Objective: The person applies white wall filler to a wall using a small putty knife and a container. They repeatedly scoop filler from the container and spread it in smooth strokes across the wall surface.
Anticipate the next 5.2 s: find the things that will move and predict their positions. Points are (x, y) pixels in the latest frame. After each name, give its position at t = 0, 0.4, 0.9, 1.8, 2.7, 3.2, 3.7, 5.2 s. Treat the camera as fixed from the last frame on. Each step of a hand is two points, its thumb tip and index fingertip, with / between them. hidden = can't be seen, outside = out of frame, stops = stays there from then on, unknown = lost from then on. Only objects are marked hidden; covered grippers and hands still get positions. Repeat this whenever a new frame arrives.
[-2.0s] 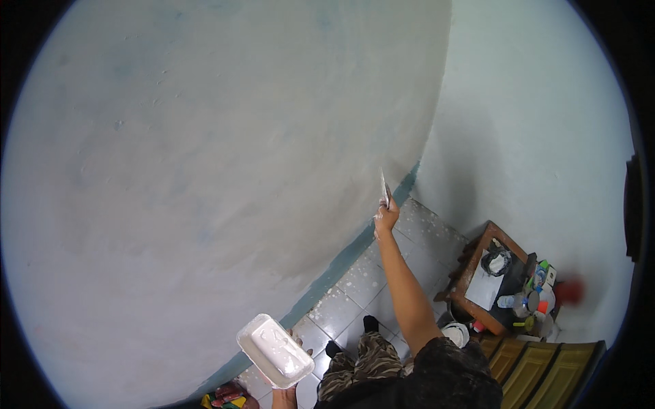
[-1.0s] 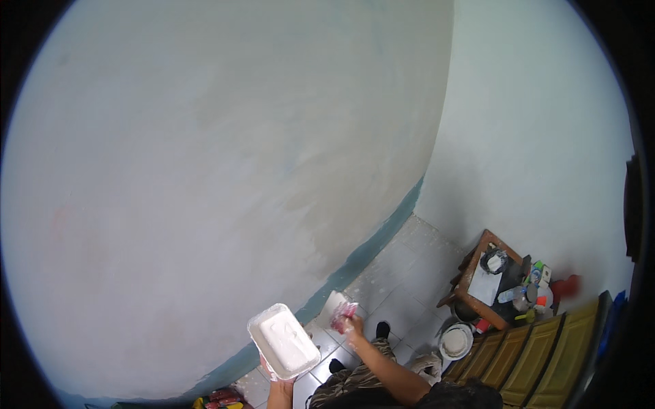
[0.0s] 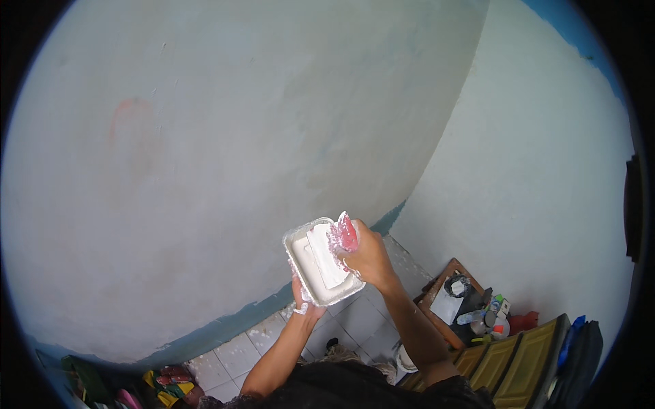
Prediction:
rectangular plastic container of white filler: (320, 263) (318, 262) (309, 262) (321, 277) (312, 281) (307, 283) (306, 281) (293, 274)
red putty knife: (335, 245) (336, 243) (314, 253) (323, 272) (328, 263) (327, 261) (329, 261) (314, 276)
left hand: (295, 260)/(314, 245) (293, 262)/(314, 248) (289, 265)/(312, 251) (296, 272)/(317, 262) (287, 274)/(309, 262) (284, 276)/(304, 263) (282, 276)/(302, 263) (271, 280)/(286, 260)
right hand: (336, 248)/(346, 234) (340, 250)/(343, 233) (323, 263)/(318, 246) (327, 270)/(326, 254) (333, 261)/(333, 245) (332, 260)/(333, 244) (335, 260)/(339, 240) (327, 268)/(315, 269)

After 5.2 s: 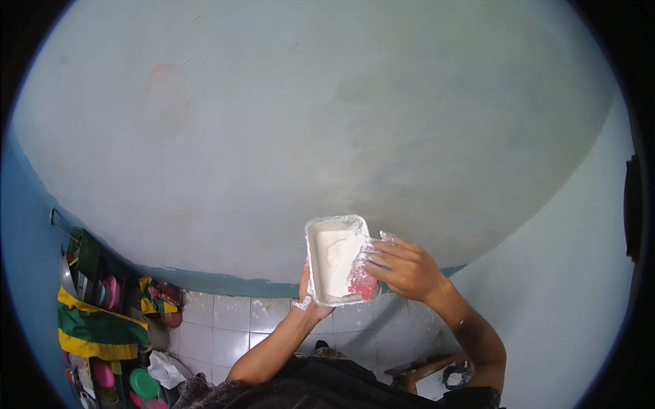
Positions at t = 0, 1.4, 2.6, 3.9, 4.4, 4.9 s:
rectangular plastic container of white filler: (340, 260) (365, 255) (345, 252) (343, 256) hidden hidden
red putty knife: (361, 271) (413, 71) outside (432, 61) hidden outside
left hand: (315, 252)/(341, 243) (326, 253)/(363, 232) (317, 253)/(341, 237) (310, 255)/(336, 241) unknown
right hand: (379, 271)/(367, 265) (455, 69)/(450, 59) unknown

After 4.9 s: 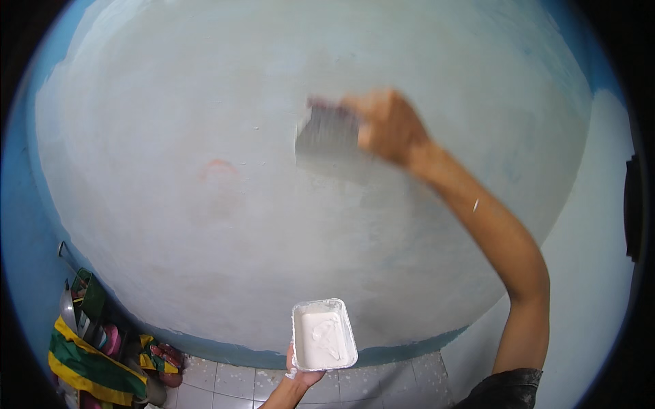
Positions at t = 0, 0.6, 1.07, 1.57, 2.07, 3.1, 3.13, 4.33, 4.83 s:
rectangular plastic container of white filler: hidden hidden hidden hidden hidden (326, 338) (325, 336) (337, 348) (346, 346)
red putty knife: (330, 129) (327, 183) (385, 7) (347, 203) (435, 22) (428, 2) (428, 14) (362, 343) (353, 346)
right hand: (370, 117)/(350, 105) (355, 162)/(330, 154) outside (373, 191)/(349, 185) (456, 25)/(448, 13) (464, 12)/(459, 2) (471, 22)/(464, 9) (377, 349)/(375, 344) (365, 352)/(363, 349)

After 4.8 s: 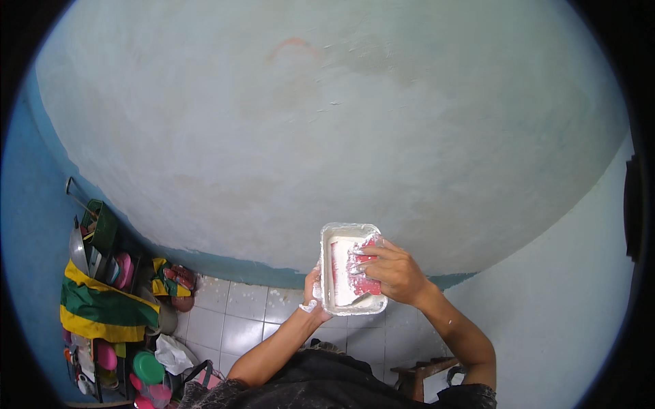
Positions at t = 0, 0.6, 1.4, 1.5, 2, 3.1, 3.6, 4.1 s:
rectangular plastic container of white filler: (350, 269) (351, 270) (359, 256) (365, 256) (374, 237) (352, 240) (354, 242) (356, 245)
red putty knife: (358, 269) (371, 261) (415, 251) (421, 253) (414, 140) (434, 4) outside outside
left hand: (327, 261)/(352, 252) (326, 256)/(355, 249) (324, 252)/(353, 238) (329, 247)/(359, 233) (340, 222)/(373, 211) (322, 234)/(348, 222) unknown
right hand: (369, 278)/(368, 273) (382, 274)/(394, 275) (444, 272)/(443, 272) (453, 275)/(451, 274) (469, 164)/(462, 143) (475, 8)/outside (520, 7)/outside outside

